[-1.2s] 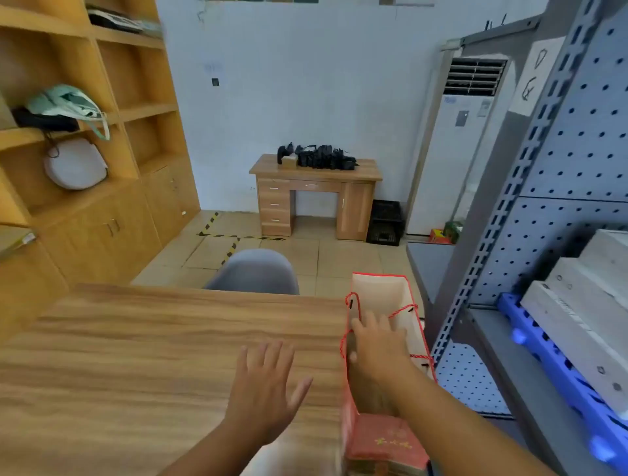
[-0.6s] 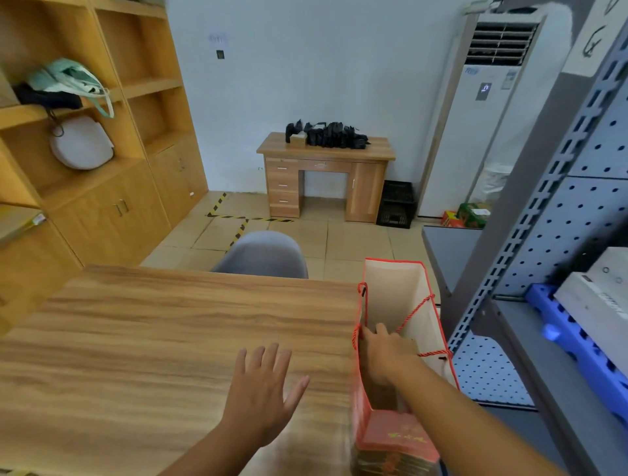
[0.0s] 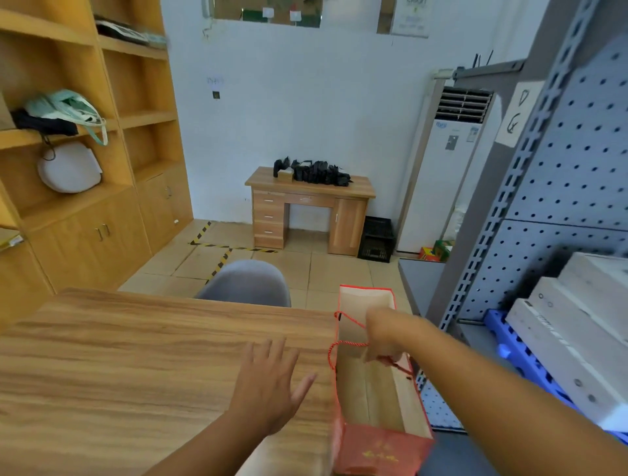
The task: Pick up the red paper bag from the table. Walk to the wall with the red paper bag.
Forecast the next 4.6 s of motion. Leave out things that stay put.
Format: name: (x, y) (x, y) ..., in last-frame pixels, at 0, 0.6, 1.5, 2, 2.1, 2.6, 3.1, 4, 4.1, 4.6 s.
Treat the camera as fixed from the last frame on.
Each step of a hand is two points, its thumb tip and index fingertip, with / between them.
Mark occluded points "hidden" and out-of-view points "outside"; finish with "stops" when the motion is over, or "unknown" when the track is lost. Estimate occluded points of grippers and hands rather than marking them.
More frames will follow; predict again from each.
red paper bag: (378, 393) (324, 382) outside outside hidden hidden outside outside outside outside
left hand: (314, 372)/(294, 355) (344, 321)/(322, 301) (50, 414)/(14, 405) unknown
right hand: (373, 358)/(380, 354) (336, 283)/(335, 277) (109, 384)/(114, 368) outside outside unknown

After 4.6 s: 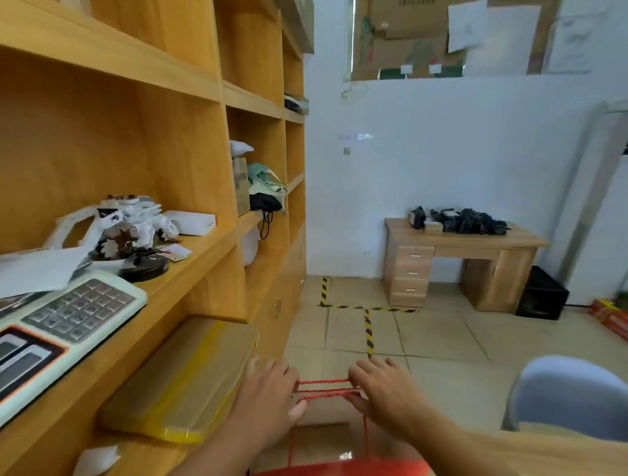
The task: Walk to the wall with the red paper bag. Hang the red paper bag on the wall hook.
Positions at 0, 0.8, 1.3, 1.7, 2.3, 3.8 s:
red paper bag: (334, 459) (330, 276) (341, 232) (340, 211) (344, 193) (346, 168)
left hand: (309, 397)/(295, 385) (321, 251)/(316, 253) (334, 215)/(330, 214) (334, 199)/(332, 198) (339, 183)/(336, 184) (342, 155)/(340, 156)
right hand: (342, 393)/(350, 383) (336, 252)/(343, 253) (347, 213)/(350, 214) (347, 199)/(349, 198) (348, 183)/(350, 183) (349, 157)/(351, 156)

